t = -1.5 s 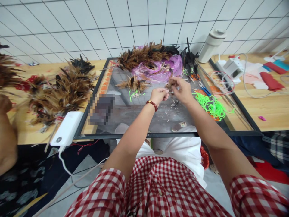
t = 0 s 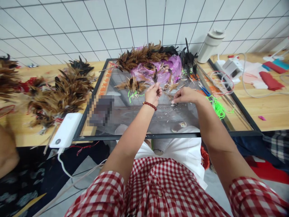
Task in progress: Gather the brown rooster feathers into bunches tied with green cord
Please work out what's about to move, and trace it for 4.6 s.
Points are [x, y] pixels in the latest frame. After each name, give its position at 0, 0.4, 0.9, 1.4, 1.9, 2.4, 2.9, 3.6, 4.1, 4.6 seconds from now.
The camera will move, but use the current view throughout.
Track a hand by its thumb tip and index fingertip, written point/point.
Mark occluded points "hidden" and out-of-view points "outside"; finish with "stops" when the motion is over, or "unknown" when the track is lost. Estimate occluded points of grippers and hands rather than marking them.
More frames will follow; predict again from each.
small bunch of brown rooster feathers: [156, 78] [161, 79] [169, 83] [157, 78] [168, 86] [153, 78] [167, 81] [163, 82] [152, 79] [153, 79]
left hand: [159, 82]/[159, 84] [164, 84]/[164, 87] [170, 89]/[169, 91] [160, 83]/[161, 86] [167, 92]/[168, 95] [156, 86]/[158, 88] [168, 88]/[168, 92] [166, 86]/[167, 87] [156, 82]/[157, 84] [158, 83]/[159, 85]
right hand: [171, 101]/[174, 101] [173, 90]/[177, 91] [167, 83]/[170, 88] [168, 94]/[166, 94] [170, 91]/[167, 90] [174, 82]/[169, 81] [167, 84]/[167, 88] [162, 94]/[166, 74] [165, 89]/[164, 89] [170, 86]/[169, 83]

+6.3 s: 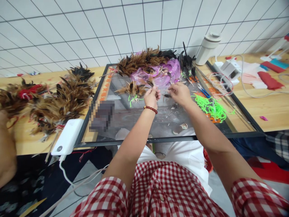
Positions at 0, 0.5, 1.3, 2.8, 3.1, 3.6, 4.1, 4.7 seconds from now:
small bunch of brown rooster feathers: [151, 83] [155, 83] [154, 83] [156, 83] [165, 87] [155, 84] [165, 87] [156, 84]
left hand: [157, 85]/[158, 88] [160, 88]/[161, 90] [158, 90]/[160, 91] [159, 89]/[160, 90] [163, 92]/[165, 94] [159, 90]/[161, 92] [164, 94]/[165, 97] [159, 88]/[161, 90]
right hand: [169, 92]/[167, 90] [170, 83]/[173, 87] [169, 92]/[164, 91] [168, 90]/[167, 92] [167, 91]/[165, 92] [173, 88]/[169, 86] [167, 93]/[164, 91] [179, 88]/[175, 86]

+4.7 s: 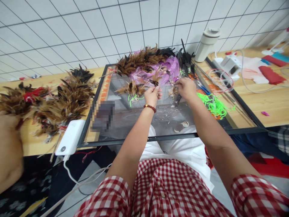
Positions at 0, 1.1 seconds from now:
small bunch of brown rooster feathers: [155, 83] [162, 85]
left hand: [158, 87]/[160, 88] [164, 90]/[164, 92]
right hand: [178, 86]/[174, 84] [166, 84]/[172, 82]

